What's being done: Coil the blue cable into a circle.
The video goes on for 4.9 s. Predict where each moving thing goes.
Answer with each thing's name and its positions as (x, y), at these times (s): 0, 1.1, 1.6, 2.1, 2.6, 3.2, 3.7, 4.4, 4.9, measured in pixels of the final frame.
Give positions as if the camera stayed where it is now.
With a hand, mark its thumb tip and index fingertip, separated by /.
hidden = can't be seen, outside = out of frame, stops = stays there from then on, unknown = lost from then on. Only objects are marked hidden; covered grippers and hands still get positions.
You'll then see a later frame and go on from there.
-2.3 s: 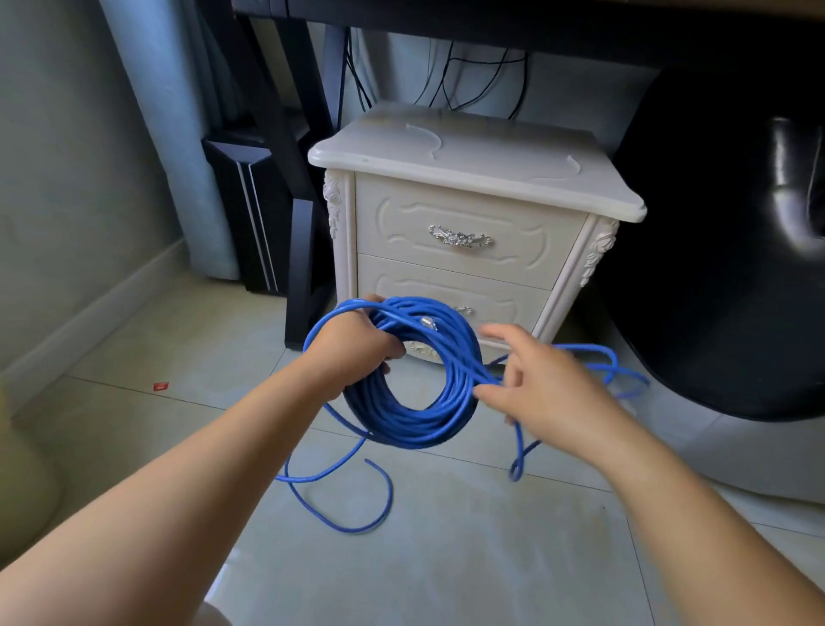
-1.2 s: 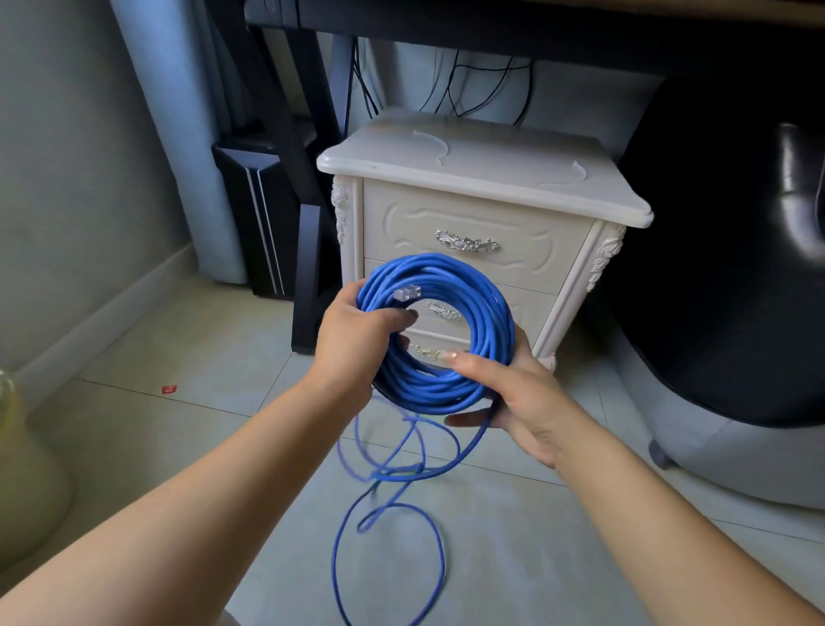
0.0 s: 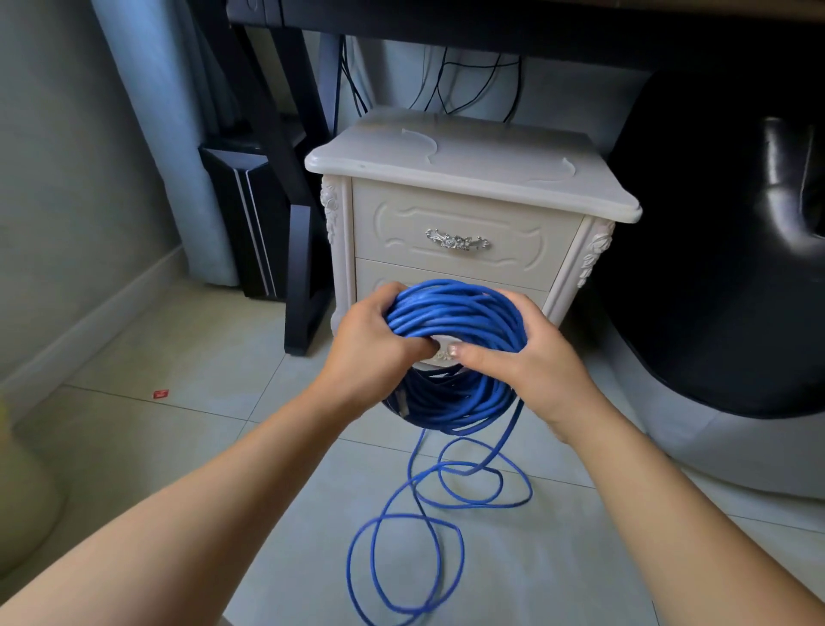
blue network cable: (451, 356) (454, 376) (432, 318) (458, 316) (456, 374) (446, 339) (463, 328) (448, 345) (487, 324)
left hand: (433, 347)/(428, 316) (446, 366)/(447, 320) (402, 316)/(393, 291) (445, 338)/(429, 322) (463, 394)/(467, 306) (418, 337)/(414, 313) (448, 330)/(437, 314) (421, 344)/(422, 311) (414, 297)/(438, 316)
right hand: (449, 354)/(469, 296) (463, 373)/(451, 320) (498, 296)/(462, 304) (470, 343)/(489, 312) (476, 377)/(441, 319) (459, 349)/(483, 288) (481, 338)/(495, 305) (451, 362)/(479, 284) (503, 339)/(513, 315)

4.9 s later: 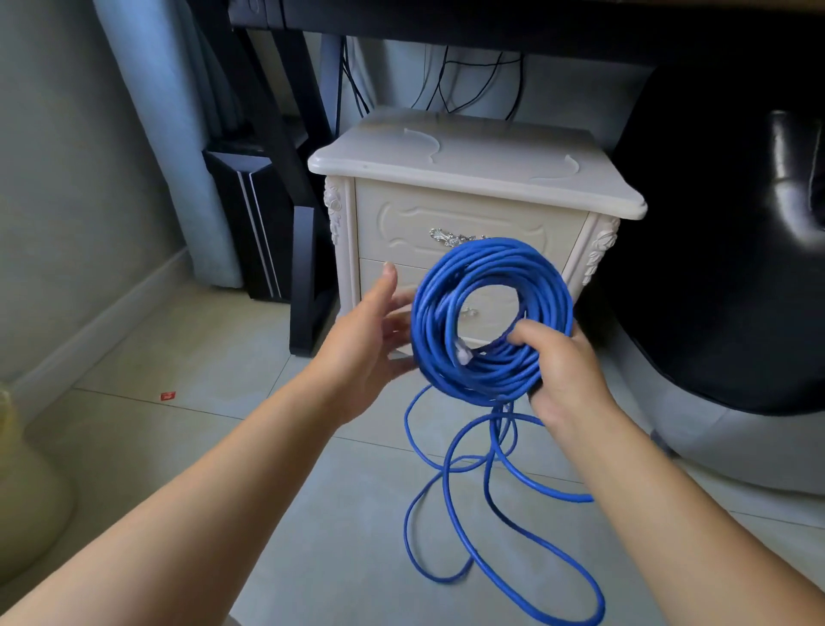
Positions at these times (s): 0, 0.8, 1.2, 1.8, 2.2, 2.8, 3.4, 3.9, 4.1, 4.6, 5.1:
blue network cable: (492, 323) (589, 275) (582, 274) (539, 328) (527, 328) (571, 308) (565, 305) (513, 347) (469, 376) (423, 392) (433, 371)
left hand: (419, 297)/(443, 316) (517, 407)/(540, 382) (517, 400)/(531, 364) (435, 302)/(446, 282) (393, 293)/(407, 277) (379, 304)/(367, 268) (482, 373)/(476, 386) (438, 318)/(455, 284) (473, 378)/(473, 285) (407, 372)/(437, 326) (411, 358)/(439, 301)
right hand: (509, 337)/(519, 314) (568, 301)/(578, 298) (565, 303)/(580, 299) (557, 334)/(573, 302) (547, 332)/(562, 301) (581, 322)/(603, 306) (573, 329)/(593, 310) (536, 347)/(545, 311) (481, 371)/(483, 328) (504, 310)/(500, 313) (455, 334)/(455, 306)

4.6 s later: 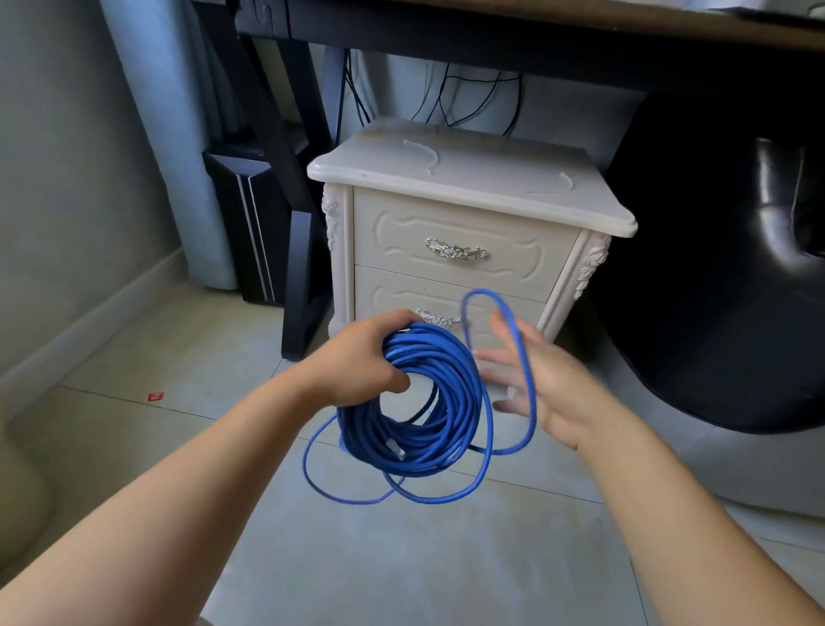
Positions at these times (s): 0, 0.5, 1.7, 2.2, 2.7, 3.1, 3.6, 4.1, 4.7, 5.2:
blue network cable: (412, 400) (423, 380) (453, 397) (429, 337) (440, 311) (454, 343) (451, 377) (443, 342) (445, 387) (453, 342)
left hand: (397, 380)/(429, 335) (402, 366)/(431, 311) (431, 376)/(448, 343) (396, 331)/(390, 317) (419, 325)/(409, 312) (443, 348)/(417, 256) (433, 365)/(460, 304) (423, 323)/(405, 275) (439, 385)/(457, 315) (419, 340)/(414, 306)
right hand: (496, 322)/(491, 324) (446, 344)/(447, 316) (454, 380)/(448, 311) (494, 303)/(477, 292) (437, 347)/(456, 328) (470, 361)/(484, 326) (455, 371)/(470, 293) (453, 342)/(487, 302) (457, 375)/(438, 309) (464, 341)/(485, 297)

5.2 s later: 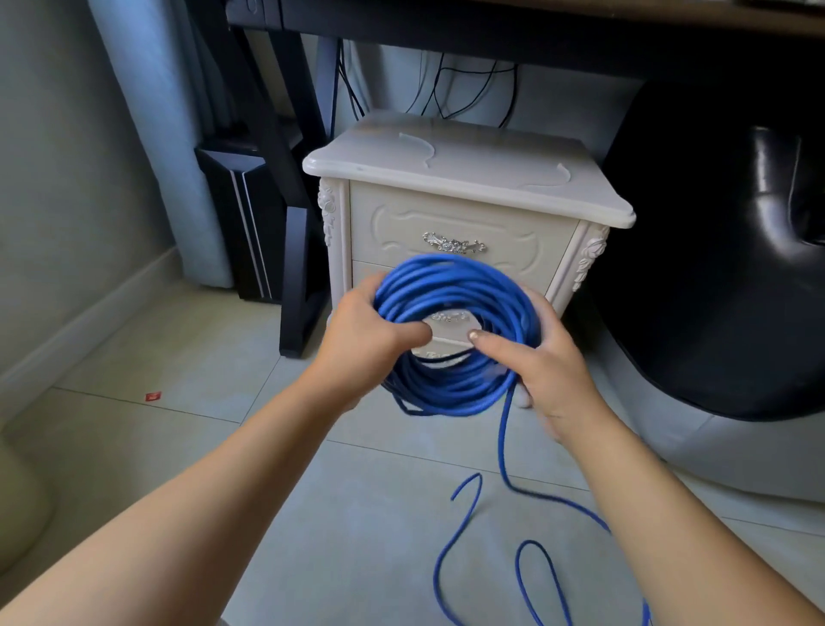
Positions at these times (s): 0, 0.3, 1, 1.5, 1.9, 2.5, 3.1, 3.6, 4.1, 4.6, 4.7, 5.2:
blue network cable: (455, 336) (438, 322) (447, 384) (436, 361) (439, 339) (455, 365) (450, 333) (460, 316) (461, 360) (447, 385) (442, 373) (420, 326)
left hand: (421, 334)/(415, 300) (410, 328)/(397, 308) (444, 377)/(467, 308) (413, 344)/(417, 323) (412, 331)/(410, 307) (449, 378)/(457, 307) (423, 329)/(421, 294) (442, 327)/(433, 313) (465, 377)/(443, 269) (429, 365)/(425, 326) (424, 359)/(421, 318) (397, 322)/(385, 310)
right hand: (466, 334)/(486, 290) (469, 312)/(487, 283) (460, 381)/(445, 318) (436, 367)/(468, 280) (451, 340)/(493, 303) (467, 364)/(453, 307) (460, 335)/(485, 286) (475, 347)/(481, 326) (483, 368)/(480, 314) (466, 345)/(464, 312) (496, 309)/(462, 316) (434, 361)/(457, 320)

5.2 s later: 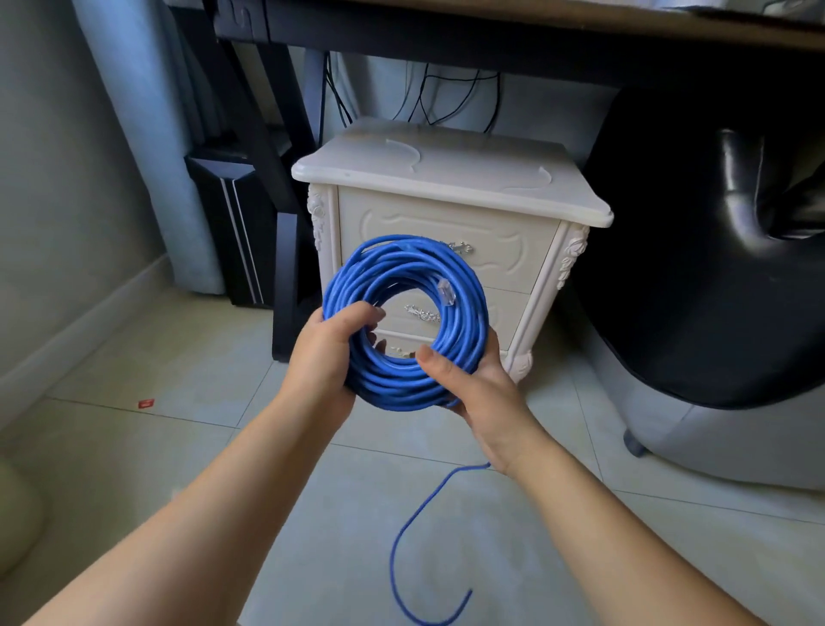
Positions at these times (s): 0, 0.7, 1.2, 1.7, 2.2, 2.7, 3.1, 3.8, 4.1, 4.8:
blue network cable: (406, 323) (445, 380) (441, 388) (420, 321) (456, 328) (449, 395) (435, 346) (460, 341) (443, 399) (426, 339)
left hand: (384, 319)/(373, 309) (451, 394)/(442, 312) (422, 379)/(423, 345) (386, 323)/(381, 315) (430, 332)/(423, 322) (422, 390)/(438, 341) (403, 349)/(401, 317) (438, 342)/(416, 290) (430, 397)/(448, 312) (388, 334)/(386, 322)
right hand: (419, 355)/(442, 316) (467, 386)/(447, 316) (439, 387)/(438, 310) (435, 359)/(448, 326) (480, 350)/(492, 314) (453, 394)/(449, 319) (477, 314)/(467, 298) (481, 359)/(488, 303) (461, 405)/(439, 330) (462, 325)/(463, 306)

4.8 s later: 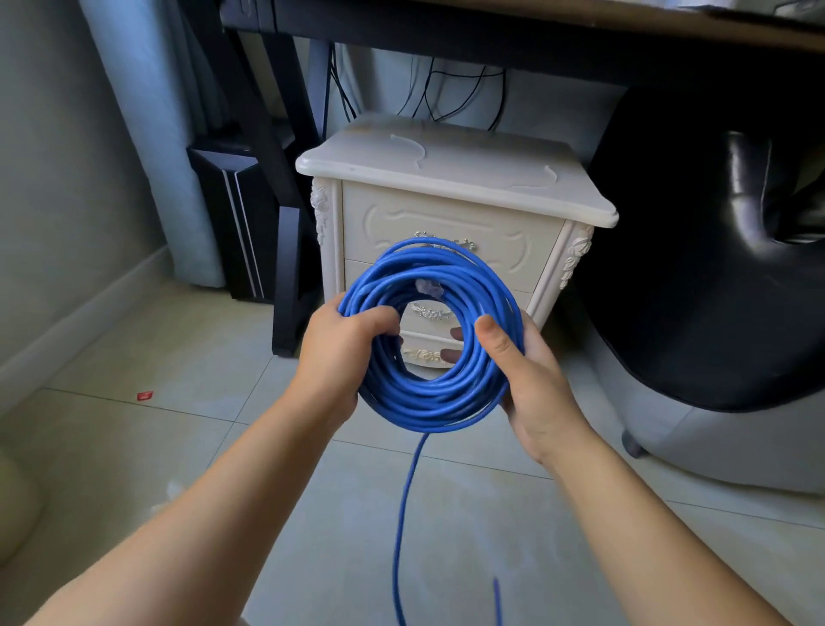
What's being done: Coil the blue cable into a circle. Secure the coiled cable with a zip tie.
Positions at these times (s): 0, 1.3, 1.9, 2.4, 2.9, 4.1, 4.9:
blue network cable: (432, 336) (444, 359) (434, 345) (490, 335) (474, 332) (416, 316) (399, 296)
left hand: (393, 330)/(391, 318) (414, 355)/(416, 324) (407, 344)/(401, 329) (482, 418)/(463, 300) (463, 343)/(448, 331) (404, 318)/(392, 295) (382, 293)/(376, 289)
right hand: (469, 322)/(469, 303) (452, 362)/(464, 300) (451, 334)/(481, 300) (513, 328)/(522, 324) (497, 337)/(517, 325) (414, 293)/(396, 248) (530, 187)/(517, 198)

